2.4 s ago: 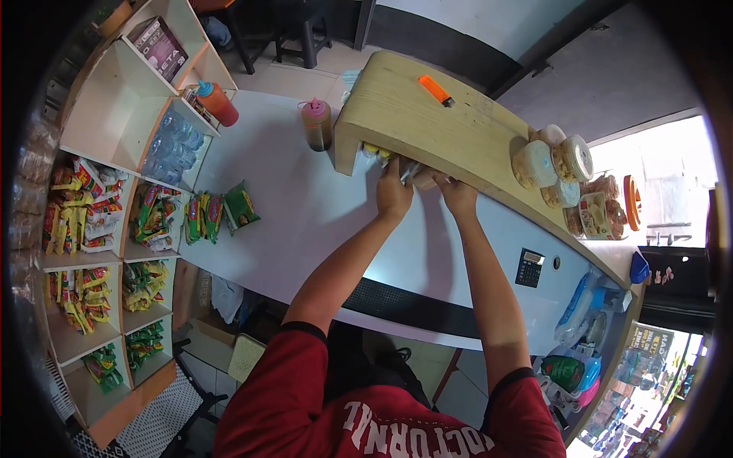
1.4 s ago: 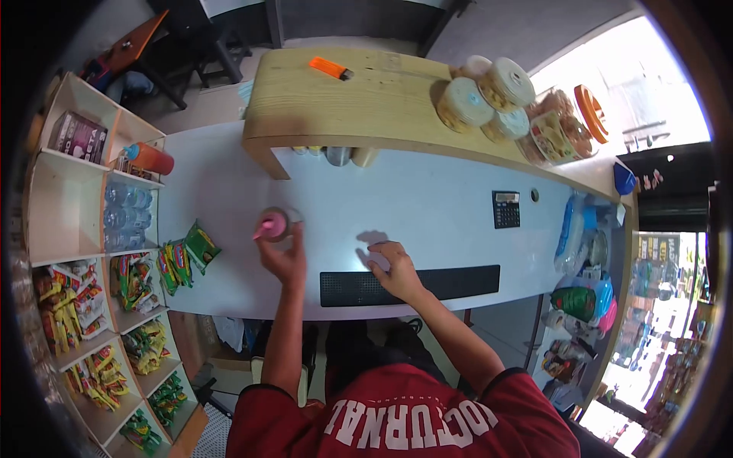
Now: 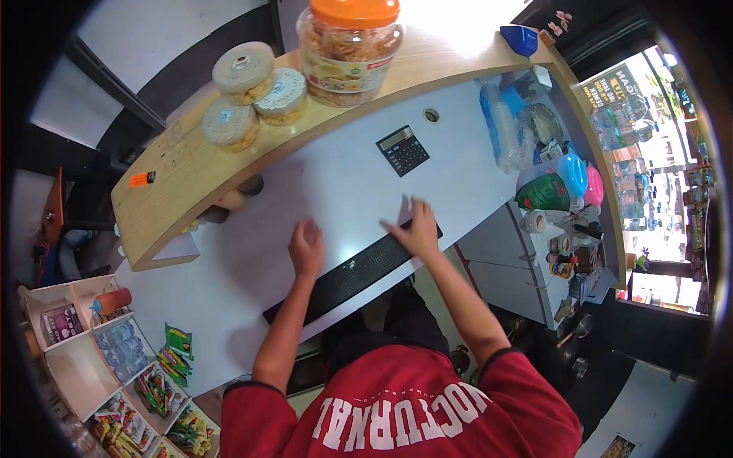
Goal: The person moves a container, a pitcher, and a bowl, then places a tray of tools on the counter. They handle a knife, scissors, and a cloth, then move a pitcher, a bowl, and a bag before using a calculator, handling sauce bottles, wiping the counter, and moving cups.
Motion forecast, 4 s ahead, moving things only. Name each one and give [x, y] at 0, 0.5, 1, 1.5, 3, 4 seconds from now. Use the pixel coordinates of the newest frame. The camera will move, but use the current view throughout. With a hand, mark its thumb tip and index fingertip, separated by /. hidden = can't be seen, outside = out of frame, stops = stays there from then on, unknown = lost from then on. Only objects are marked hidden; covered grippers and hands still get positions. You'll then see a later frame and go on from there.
black calculator: [403, 151] [413, 158] [458, 200] stops
green refill pouch: [543, 192] [543, 192] [543, 192] [541, 192] [280, 173] [280, 174]
left hand: [319, 228]/[310, 221] [361, 327]/[352, 322] [449, 252]/[446, 246] [524, 228]/[519, 217] [300, 175]/[268, 178] [532, 239]/[511, 229]
right hand: [389, 226]/[413, 197] [415, 181]/[438, 149] [468, 216]/[487, 193] [560, 200]/[563, 197] [295, 191]/[295, 165] [541, 259]/[546, 254]

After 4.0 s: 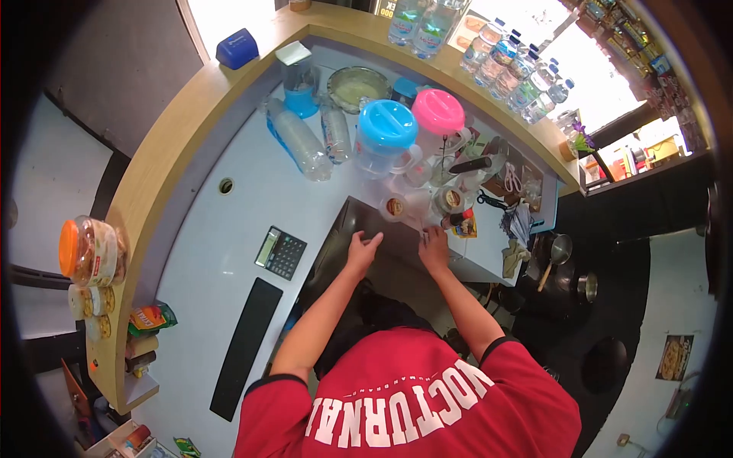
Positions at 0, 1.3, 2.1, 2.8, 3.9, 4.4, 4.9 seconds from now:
small clear jar with brown label: [394, 207] [203, 323] [196, 323] stops
white plastic strainer: [419, 207] [213, 301] [205, 294] stops
clear pitcher with blue lid: [385, 135] [385, 135] [385, 135] [383, 139] [192, 413] [159, 420] [158, 415]
left hand: [383, 235]/[364, 232] [199, 326]/[204, 336] [251, 318]/[230, 317] [375, 211]/[352, 204] [222, 421]/[193, 430] [182, 423]/[165, 434] [194, 423]/[188, 425]
right hand: [422, 240]/[426, 231] [245, 317]/[234, 306] [367, 204]/[388, 198] [404, 142]/[403, 160] [188, 413]/[203, 414] [150, 418]/[160, 417] [155, 411]/[153, 402]

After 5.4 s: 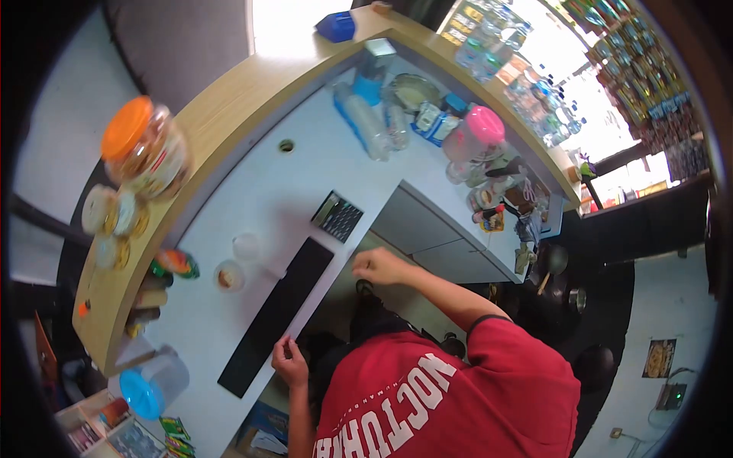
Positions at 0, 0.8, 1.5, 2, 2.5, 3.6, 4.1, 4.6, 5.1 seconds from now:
clear pitcher with pink lid: [476, 134] [476, 134] [486, 118] [496, 102] [422, 155] [168, 336] stops
blue and yellow snack packet: [434, 124] [434, 124] [434, 124] [434, 124] [434, 124] [434, 124] [434, 124] [423, 139] [433, 135]
left hand: [290, 340]/[288, 337] [417, 245]/[417, 240] [397, 259]/[395, 255] [440, 195]/[422, 190] [456, 234]/[397, 203] [199, 341]/[169, 347] [248, 349]/[218, 361] [365, 225]/[356, 211] [391, 143]/[372, 119]
right hand: [356, 273]/[357, 270] [497, 133]/[490, 148] [508, 122]/[508, 131] [523, 111]/[519, 119] [477, 150]/[472, 164] [174, 322]/[182, 320] [300, 252]/[300, 242] [411, 164]/[423, 132] [427, 139]/[444, 135]

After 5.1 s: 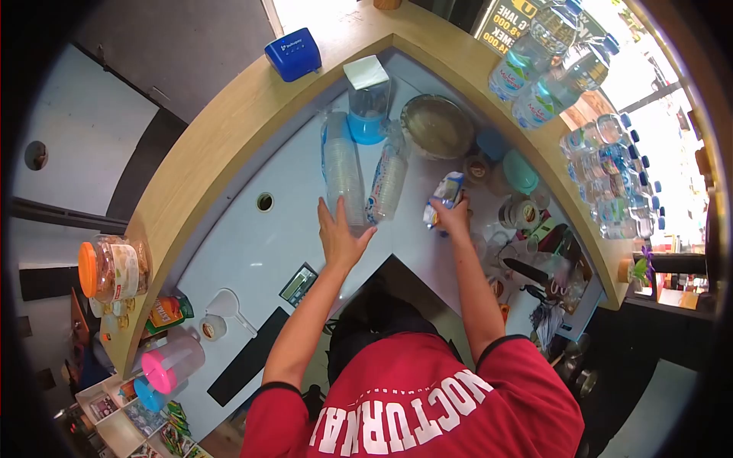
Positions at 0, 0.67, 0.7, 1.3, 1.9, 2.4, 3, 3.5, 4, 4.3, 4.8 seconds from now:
long sleeve of clear plastic cups: [342, 169] [310, 151] [309, 152] [293, 162] [310, 137] [317, 123] stops
short cup sleeve with blue print: [387, 175] [387, 169] [386, 169] [326, 152] [338, 131] [343, 124] stops
small glass jar with brown label: [493, 287] [493, 287] [493, 287] [493, 287] [493, 287] [493, 287] [493, 287] [491, 288] [475, 285] [473, 286] [457, 266]
small clear pinkish plastic cup: [471, 250] [471, 250] [471, 250] [471, 250] [471, 250] [471, 250] [471, 250] [473, 259] [461, 257] [449, 259] [429, 262]
left hand: [366, 226]/[339, 197] [301, 191]/[284, 164] [299, 192]/[281, 166] [281, 189]/[256, 184] [270, 151]/[281, 155] [291, 142]/[286, 150] [416, 267]/[415, 257] [468, 272]/[483, 243] [459, 277]/[468, 247] [450, 276]/[458, 241] [429, 270]/[417, 254]
right hand: [433, 205]/[463, 195] [372, 192]/[405, 160] [371, 193]/[403, 160] [320, 156]/[348, 135] [320, 154]/[339, 147] [332, 160]/[349, 148] [427, 202]/[446, 181] [492, 298]/[511, 286] [469, 292]/[490, 276] [468, 296]/[490, 273] [445, 274]/[471, 246]

